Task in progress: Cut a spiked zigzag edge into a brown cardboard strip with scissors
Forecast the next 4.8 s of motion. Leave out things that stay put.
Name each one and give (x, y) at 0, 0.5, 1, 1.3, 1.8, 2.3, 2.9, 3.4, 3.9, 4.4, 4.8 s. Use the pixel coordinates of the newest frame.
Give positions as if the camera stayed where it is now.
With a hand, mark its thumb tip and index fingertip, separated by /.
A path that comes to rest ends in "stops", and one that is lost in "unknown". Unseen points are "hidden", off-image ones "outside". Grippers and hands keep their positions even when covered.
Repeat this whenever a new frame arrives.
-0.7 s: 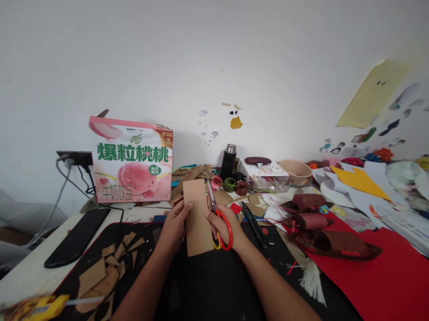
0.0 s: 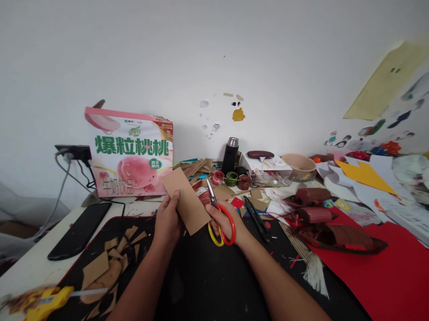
brown cardboard strip: (186, 201) (188, 199) (159, 194) (166, 195) (178, 194) (177, 191) (194, 190) (190, 190) (151, 185) (156, 182) (156, 181)
scissors with red and yellow handles: (217, 210) (215, 210) (227, 201) (217, 209) (211, 212) (209, 212) (218, 206) (219, 207) (207, 218) (203, 226) (201, 226)
left hand: (181, 191)/(179, 190) (189, 194)/(186, 190) (157, 193)/(156, 189) (165, 194)/(165, 190) (178, 195)/(178, 191) (179, 193)/(174, 189) (192, 193)/(191, 191) (190, 193)/(186, 201) (166, 188)/(163, 194) (165, 185)/(165, 194) (163, 183)/(164, 198)
right hand: (204, 204)/(210, 213) (203, 208)/(208, 213) (217, 192)/(219, 202) (205, 203)/(211, 213) (199, 208)/(203, 215) (205, 207)/(198, 214) (206, 205)/(208, 208) (207, 201)/(208, 207) (194, 218)/(197, 224) (186, 232)/(191, 231) (186, 233)/(190, 234)

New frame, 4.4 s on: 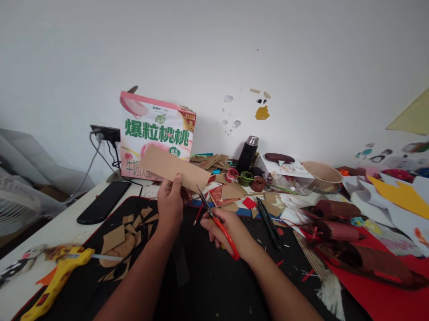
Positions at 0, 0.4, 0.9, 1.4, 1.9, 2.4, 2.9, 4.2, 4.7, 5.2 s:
brown cardboard strip: (175, 169) (176, 167) (180, 168) (182, 168) (182, 166) (166, 165) (176, 165) (181, 158) (182, 160) (183, 162)
scissors with red and yellow handles: (214, 218) (212, 218) (211, 219) (212, 218) (213, 217) (203, 206) (215, 207) stops
left hand: (184, 173)/(182, 182) (182, 170)/(181, 185) (186, 169)/(183, 183) (187, 168)/(183, 180) (186, 167)/(182, 179) (170, 165)/(167, 177) (181, 165)/(178, 176) (186, 160)/(182, 170) stops
right hand: (198, 221)/(201, 221) (198, 222)/(200, 224) (199, 222)/(200, 224) (198, 221)/(200, 224) (200, 216)/(201, 222) (191, 209)/(197, 215) (202, 207)/(208, 214) stops

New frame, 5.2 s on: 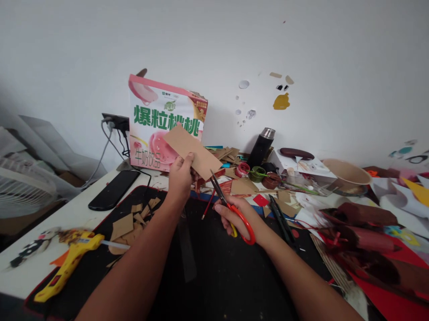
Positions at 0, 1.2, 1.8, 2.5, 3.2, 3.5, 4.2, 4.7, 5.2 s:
left hand: (196, 152)/(190, 162) (202, 152)/(197, 165) stops

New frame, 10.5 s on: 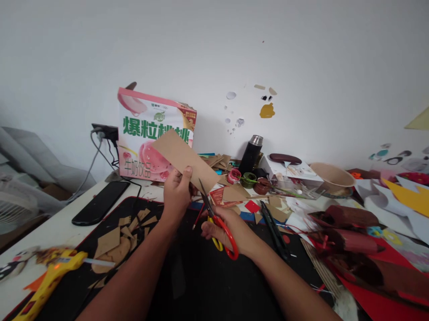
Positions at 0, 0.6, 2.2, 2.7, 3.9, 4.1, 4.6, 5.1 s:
brown cardboard strip: (186, 160) (189, 163) (191, 166) (192, 165) (195, 169) stops
left hand: (193, 165)/(189, 178) (197, 167)/(194, 178) (197, 169)/(194, 180) (198, 168)/(195, 180) (199, 171)/(195, 182) stops
right hand: (197, 229)/(202, 221) (197, 221)/(203, 225) (203, 216)/(212, 225) (198, 222)/(206, 223) (202, 214)/(210, 225) (204, 214)/(210, 225) (199, 218)/(207, 224) (199, 218)/(206, 224)

